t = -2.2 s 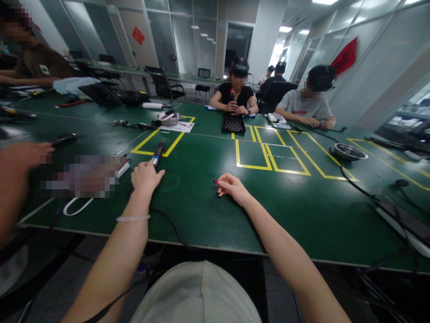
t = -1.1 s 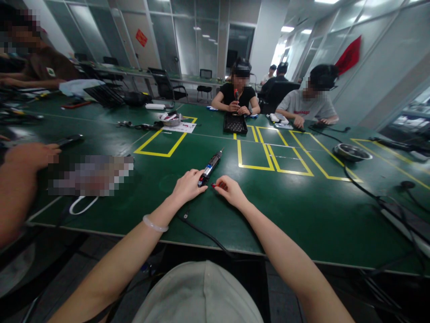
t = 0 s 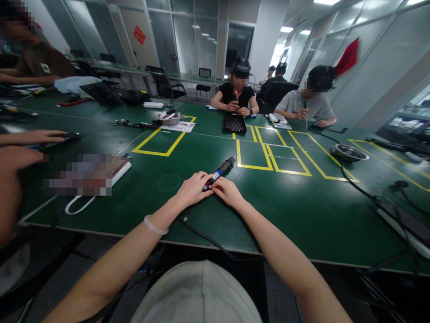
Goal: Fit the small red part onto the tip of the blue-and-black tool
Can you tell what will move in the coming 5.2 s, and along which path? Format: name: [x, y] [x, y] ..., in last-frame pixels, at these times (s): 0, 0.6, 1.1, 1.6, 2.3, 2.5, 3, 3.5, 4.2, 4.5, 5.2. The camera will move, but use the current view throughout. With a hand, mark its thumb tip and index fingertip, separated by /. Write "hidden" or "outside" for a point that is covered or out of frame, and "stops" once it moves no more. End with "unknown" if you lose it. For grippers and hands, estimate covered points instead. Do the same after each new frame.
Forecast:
blue-and-black electric screwdriver: [218, 174] [213, 170] [171, 157] [157, 156] [157, 157] [157, 157] [157, 157] [157, 157] [156, 157] [160, 155] [220, 171]
small red part: [210, 187] [203, 182] [159, 169] [148, 167] [189, 173] [202, 175] [222, 180] [223, 180] [222, 179] [221, 180] [217, 183]
left hand: [212, 191]/[214, 176] [205, 186]/[206, 172] [168, 172]/[162, 162] [156, 171]/[149, 161] unknown
right hand: [213, 189]/[212, 190] [218, 186]/[216, 185] [220, 186]/[217, 184] [220, 186]/[217, 184] [220, 185]/[217, 183] [221, 181]/[219, 180] [223, 179]/[223, 182] [224, 179]/[224, 179] [222, 180]/[221, 179] [222, 180]/[221, 179] [218, 186]/[220, 185]

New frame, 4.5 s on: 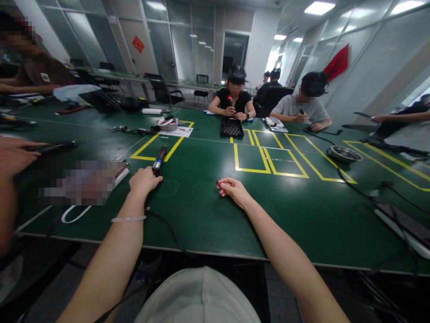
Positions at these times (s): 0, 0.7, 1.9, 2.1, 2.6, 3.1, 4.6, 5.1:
blue-and-black electric screwdriver: [159, 161] [218, 176] [220, 174] [218, 173] [178, 165] [158, 162] [158, 160] [154, 165]
small red part: [219, 185] [215, 188] [213, 189] [210, 187] hidden hidden hidden hidden
left hand: [163, 177]/[153, 172] [213, 194]/[211, 182] [216, 191]/[211, 186] [213, 189]/[208, 183] [177, 179]/[170, 173] [159, 177]/[150, 169] [160, 175]/[158, 175] [201, 179]/[205, 175]
right hand: [220, 185]/[219, 183] [216, 191]/[218, 189] stops

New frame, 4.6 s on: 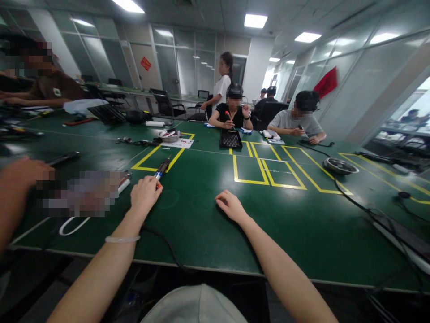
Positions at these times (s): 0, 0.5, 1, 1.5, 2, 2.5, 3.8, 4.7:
blue-and-black electric screwdriver: [161, 171] [157, 177] [157, 177] [157, 177] [157, 177] [157, 177] [157, 177] [195, 180]
left hand: [162, 186]/[159, 186] [201, 190]/[205, 187] [224, 203]/[227, 192] [220, 201]/[225, 191] [217, 199]/[217, 198] [206, 192]/[210, 189] [160, 191]/[151, 185] [192, 197]/[189, 185]

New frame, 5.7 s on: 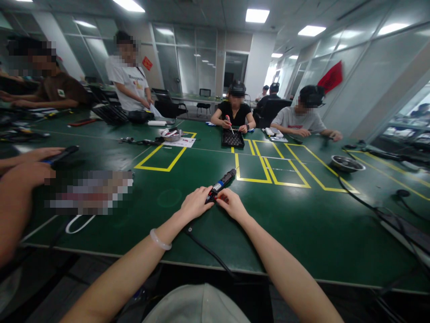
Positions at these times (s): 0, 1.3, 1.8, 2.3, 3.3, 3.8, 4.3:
blue-and-black electric screwdriver: [220, 185] [222, 182] [196, 178] [166, 173] [168, 172] [165, 176] [165, 176]
left hand: [212, 203]/[214, 188] [215, 198]/[213, 191] [189, 193]/[187, 185] [164, 186]/[158, 182] [164, 186]/[160, 185] [217, 193]/[220, 185] [219, 191]/[221, 180]
right hand: [218, 200]/[217, 200] [218, 198]/[215, 196] [220, 198]/[217, 198] [220, 199]/[217, 199] [220, 199]/[216, 199] [221, 193]/[218, 197] [223, 191]/[223, 196]

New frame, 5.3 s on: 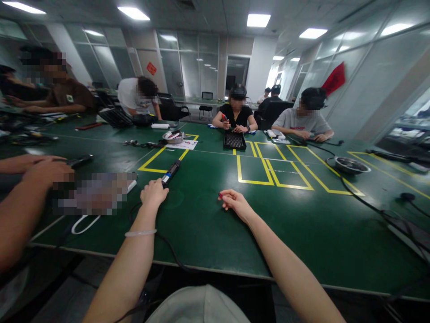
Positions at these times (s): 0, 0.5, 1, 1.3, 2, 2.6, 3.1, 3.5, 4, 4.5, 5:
blue-and-black electric screwdriver: [169, 175] [174, 177] [210, 182] [222, 187] [223, 187] [225, 185] [193, 177] [170, 174] [170, 173] [170, 173] [167, 177]
small red part: [220, 196] [220, 196] [219, 196] [217, 200] hidden hidden hidden hidden hidden hidden [198, 184]
left hand: [168, 188]/[162, 184] [175, 191]/[169, 186] [205, 198]/[204, 186] [214, 204]/[216, 189] [217, 205]/[217, 190] [214, 201]/[214, 187] [186, 191]/[182, 183] [168, 187]/[162, 183] [167, 189]/[164, 182] [167, 186]/[164, 185] [198, 185]/[201, 182]
right hand: [223, 197]/[221, 194] [221, 198]/[220, 196] [220, 198]/[221, 195] [219, 201]/[220, 200] [217, 203]/[215, 204] [224, 199]/[220, 198] stops

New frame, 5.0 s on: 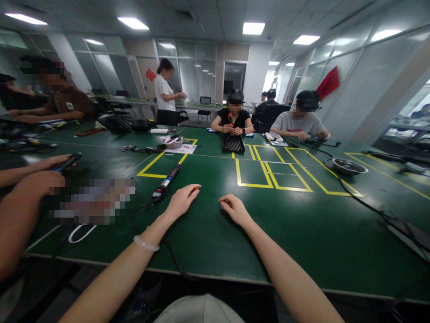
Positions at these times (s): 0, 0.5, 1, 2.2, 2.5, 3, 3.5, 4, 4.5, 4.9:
blue-and-black electric screwdriver: [167, 182] [167, 182] [167, 182] [188, 181] [211, 185] [225, 190] [226, 190] [227, 189] [220, 189] [184, 182]
small red part: [198, 188] [225, 199] [224, 198] [222, 198] [220, 200] [218, 204] hidden hidden hidden hidden
left hand: [198, 190]/[200, 187] [227, 198]/[232, 192] [215, 192]/[220, 186] [186, 197]/[182, 188] [207, 202]/[205, 191] [217, 210]/[217, 196] [218, 210]/[217, 196] [221, 205]/[218, 196] [214, 203]/[210, 197] [180, 196]/[173, 192]

